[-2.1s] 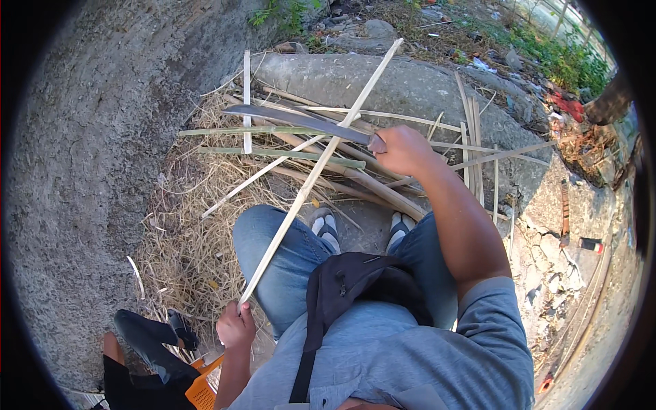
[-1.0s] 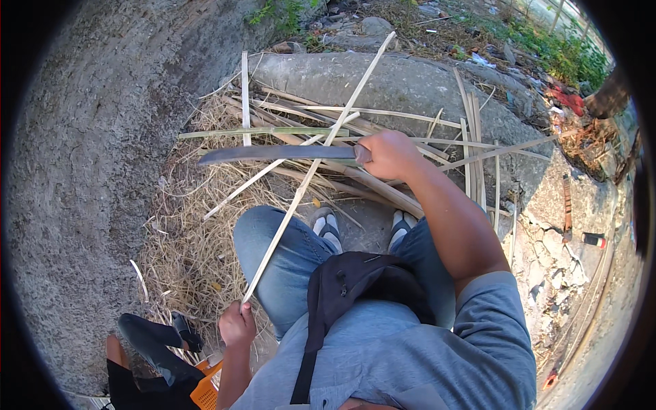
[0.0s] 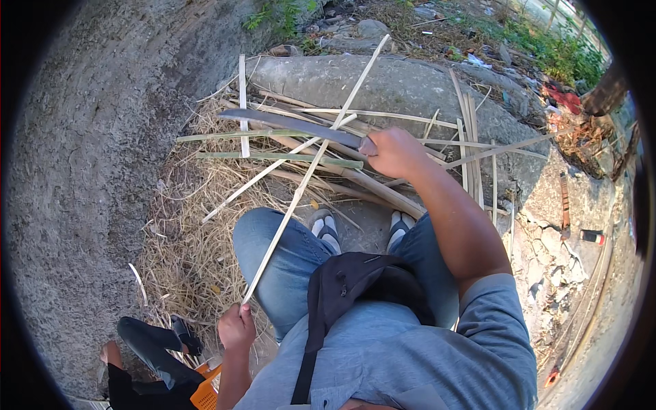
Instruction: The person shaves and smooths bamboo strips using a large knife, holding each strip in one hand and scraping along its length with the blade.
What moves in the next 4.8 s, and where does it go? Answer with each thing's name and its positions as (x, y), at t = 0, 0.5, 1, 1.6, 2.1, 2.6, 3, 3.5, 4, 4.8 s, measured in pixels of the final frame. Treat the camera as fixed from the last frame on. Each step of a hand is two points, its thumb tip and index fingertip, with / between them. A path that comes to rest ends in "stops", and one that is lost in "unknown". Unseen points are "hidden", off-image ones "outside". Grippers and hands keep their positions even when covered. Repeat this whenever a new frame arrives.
large machete knife: (308, 127) (313, 112) (288, 185) (291, 184) (297, 143) (321, 106) (292, 190) (293, 156) (305, 121) (295, 160)
right hand: (371, 155)/(372, 151) (370, 144)/(373, 144) (358, 178)/(358, 174) (362, 180)/(363, 172) (368, 164)/(368, 158) (378, 141)/(379, 140) (363, 181)/(361, 175) (365, 167)/(365, 160) (373, 149)/(375, 145) (370, 165)/(370, 158)

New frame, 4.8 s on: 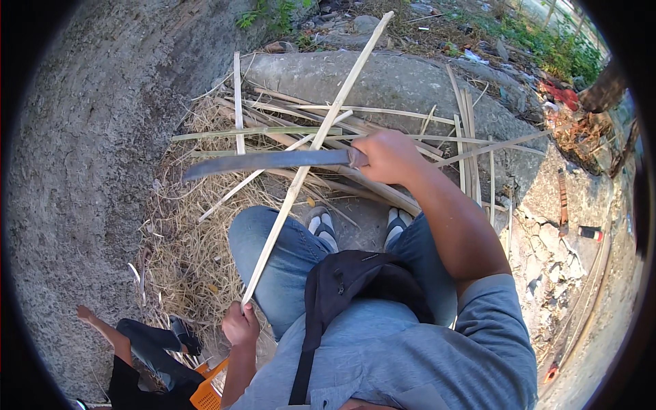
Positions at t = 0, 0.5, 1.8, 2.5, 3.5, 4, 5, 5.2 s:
large machete knife: (289, 158) (316, 86) (324, 90) (336, 64) (328, 68) (291, 160) (292, 132) (278, 199)
right hand: (366, 162)/(366, 155) (382, 132)/(382, 127) (387, 125)/(390, 123) (391, 122)/(393, 118) (391, 121)/(395, 118) (368, 164)/(366, 158) (362, 153)/(363, 148) (347, 184)/(347, 177)

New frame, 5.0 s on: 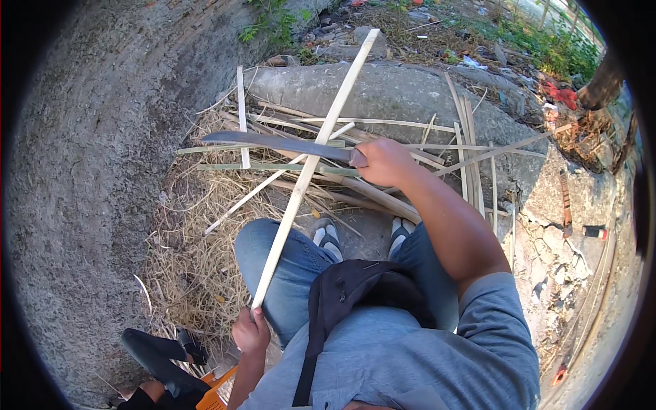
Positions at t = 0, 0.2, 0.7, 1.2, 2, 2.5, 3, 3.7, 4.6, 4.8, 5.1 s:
large machete knife: (295, 146) (282, 211) (290, 166) (317, 127) (297, 146) (282, 208) (282, 206) (274, 210) (290, 160) (310, 118) (316, 103)
long pale bamboo strip: (308, 170) (311, 172) (306, 176) (311, 188) (307, 176) (312, 162) (307, 167) (294, 165) (313, 168) (328, 168) (348, 155)
left hand: (258, 308)/(254, 320) (259, 308)/(254, 319) (262, 309)/(256, 320) (260, 308)/(252, 318) (261, 307)/(255, 318) (262, 305)/(256, 314) (263, 304)/(257, 314) (263, 306)/(259, 317) (265, 305)/(258, 316) (265, 304)/(259, 314) (273, 298)/(266, 306)
right hand: (363, 165)/(364, 160) (349, 195)/(349, 188) (359, 177)/(358, 174) (369, 154)/(371, 153) (365, 165)/(366, 161) (354, 194)/(350, 188) (352, 187)/(352, 180) (345, 197)/(342, 191) (362, 169)/(364, 165) (375, 148)/(379, 146) (383, 143)/(392, 139)

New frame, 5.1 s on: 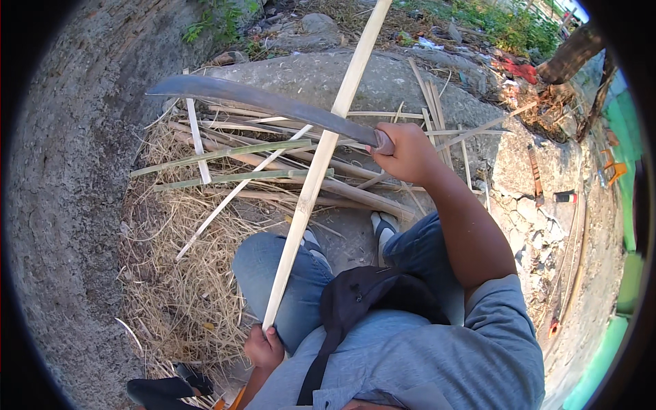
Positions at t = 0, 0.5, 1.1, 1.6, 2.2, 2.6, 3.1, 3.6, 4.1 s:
large machete knife: (290, 109) (295, 150) (295, 133) (316, 123) (314, 176) (304, 150) (320, 119) (324, 104) (296, 196)
long pale bamboo strip: (322, 159) (353, 155) (312, 159) (308, 153) (320, 153) (314, 165) stops
left hand: (274, 327)/(267, 334) (279, 321)/(268, 327) (265, 324)/(257, 334) (265, 322)/(256, 332) (264, 316)/(254, 326) stops
right hand: (372, 150)/(380, 144) (393, 175)/(399, 161) (378, 161)/(381, 154) (388, 161)/(388, 154) (390, 177)/(392, 169) (378, 177)/(378, 170) (386, 159)/(388, 155) (386, 152)/(388, 147) (376, 187)/(378, 178)

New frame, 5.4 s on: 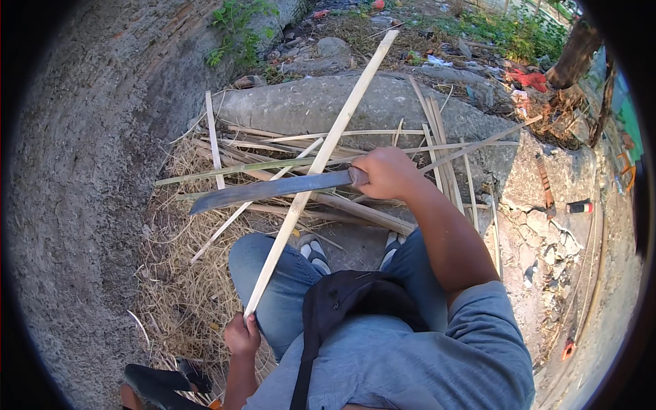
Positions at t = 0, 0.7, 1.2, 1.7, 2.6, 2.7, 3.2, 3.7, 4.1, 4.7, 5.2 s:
large machete knife: (289, 186) (291, 187) (302, 125) (352, 71) (323, 114) (308, 144) (311, 141) (310, 142) (303, 152) (320, 114) (311, 126)
long pale bamboo strip: (315, 172) (311, 169) (308, 162) (310, 168) (305, 178) (304, 176) (305, 182) stops
right hand: (364, 181)/(364, 174) (365, 179)/(369, 173) (374, 161)/(376, 156) (389, 137)/(393, 135) (384, 158)/(385, 153) (377, 171)/(377, 165) (376, 165)/(376, 162) (375, 167)/(376, 163) (369, 176)/(369, 170) (376, 159)/(378, 156) (368, 164)/(372, 160)

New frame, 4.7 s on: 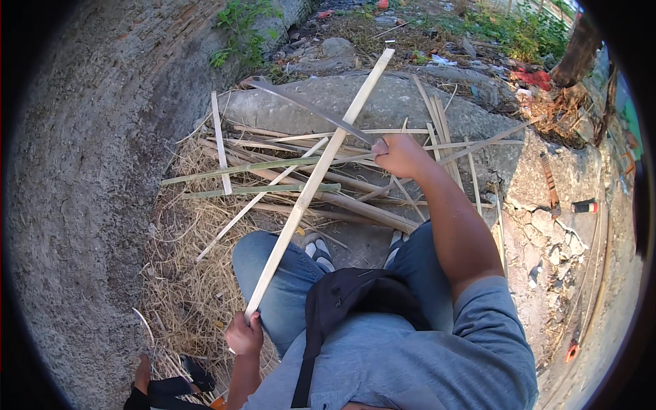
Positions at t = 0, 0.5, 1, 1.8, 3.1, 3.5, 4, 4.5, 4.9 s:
large machete knife: (324, 114) (315, 126) (293, 194) (291, 186) (294, 171) (357, 72) (314, 137) (304, 138) (306, 179)
long pale bamboo strip: (313, 183) (311, 182) (315, 179) (313, 173) (307, 161) (315, 167) (299, 171) (326, 192) (321, 188)
left hand: (258, 313)/(248, 322) (257, 310)/(248, 319) (257, 310)/(250, 319) (257, 310)/(251, 321) (256, 310)/(253, 320) (254, 309)/(252, 321) (256, 312)/(259, 326) (249, 325)/(250, 336) (252, 322)/(257, 337)
right hand: (379, 157)/(381, 155) (371, 163)/(376, 159) (362, 191)/(363, 184) (364, 178)/(365, 171) (368, 177)/(373, 169) (389, 136)/(396, 135) (379, 159)/(384, 152) (375, 162)/(383, 154) (381, 181)/(382, 171)

